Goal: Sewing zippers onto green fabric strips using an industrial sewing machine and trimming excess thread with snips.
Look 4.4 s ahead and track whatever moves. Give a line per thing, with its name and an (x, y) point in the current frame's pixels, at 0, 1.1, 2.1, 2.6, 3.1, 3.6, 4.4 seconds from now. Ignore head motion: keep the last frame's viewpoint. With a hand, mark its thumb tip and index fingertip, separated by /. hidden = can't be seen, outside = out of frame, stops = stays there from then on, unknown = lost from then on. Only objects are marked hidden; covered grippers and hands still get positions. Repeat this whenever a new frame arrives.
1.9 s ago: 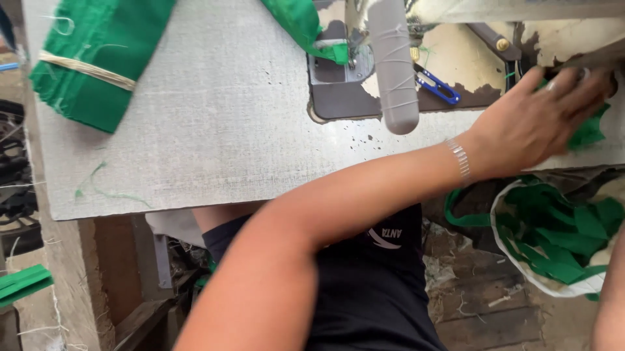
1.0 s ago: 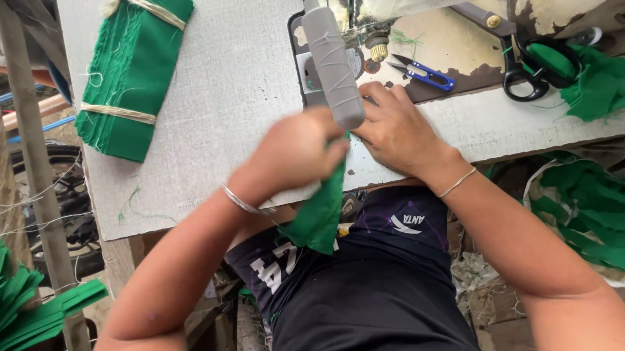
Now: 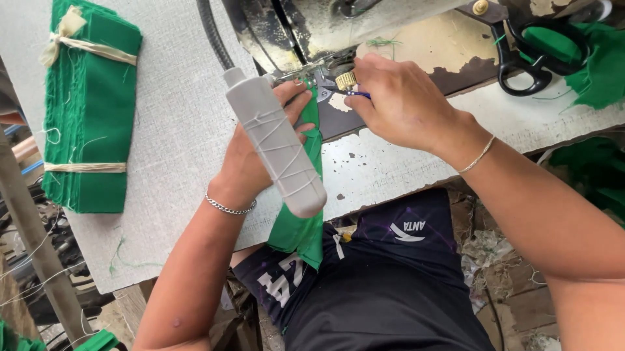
green fabric strip with zipper: (311, 161) (315, 157) (314, 164) (308, 178) stops
blue thread snips: (355, 94) (332, 93) hidden hidden hidden hidden (361, 49)
right hand: (348, 99)/(368, 90) (338, 98)/(366, 109) (340, 95)/(360, 89) (330, 88)/(345, 81) (356, 75)/(384, 83) (350, 78)/(361, 84) (367, 59)/(381, 48)

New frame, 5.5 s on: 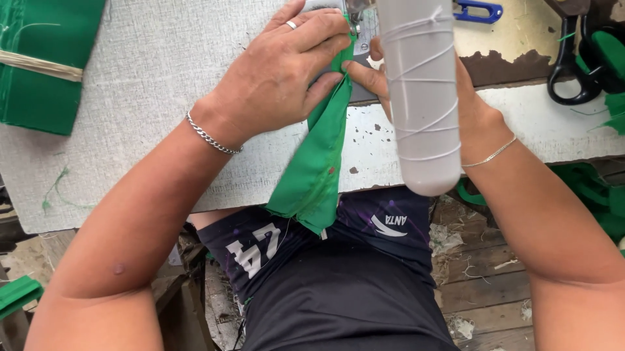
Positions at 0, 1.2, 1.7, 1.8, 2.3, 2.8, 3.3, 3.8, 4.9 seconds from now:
green fabric strip with zipper: (319, 151) (321, 144) (322, 151) (323, 150) (326, 119) (510, 11) (510, 10) (507, 9) (504, 12)
left hand: (339, 75)/(349, 46) (339, 66)/(349, 47) (336, 67)/(347, 47) (336, 68)/(350, 46) (315, 41)/(354, 31) (346, 71)/(353, 48) (348, 76)/(348, 57) (350, 85)/(357, 55) (355, 84)/(353, 52)

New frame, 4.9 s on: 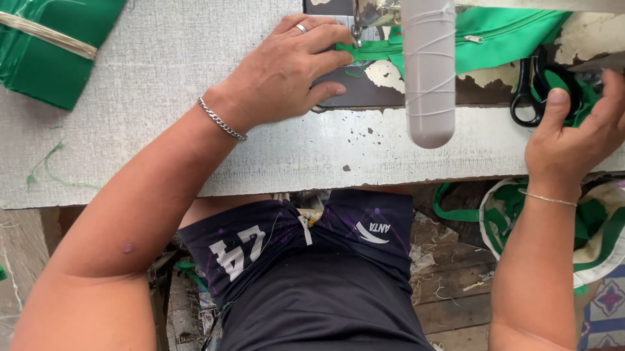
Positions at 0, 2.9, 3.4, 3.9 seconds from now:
green fabric strip with zipper: (471, 41) (264, 49) (191, 138) (114, 118)
left hand: (346, 90)/(347, 62) (344, 69)/(346, 39) (248, 124)/(256, 131) (216, 106)/(246, 66)

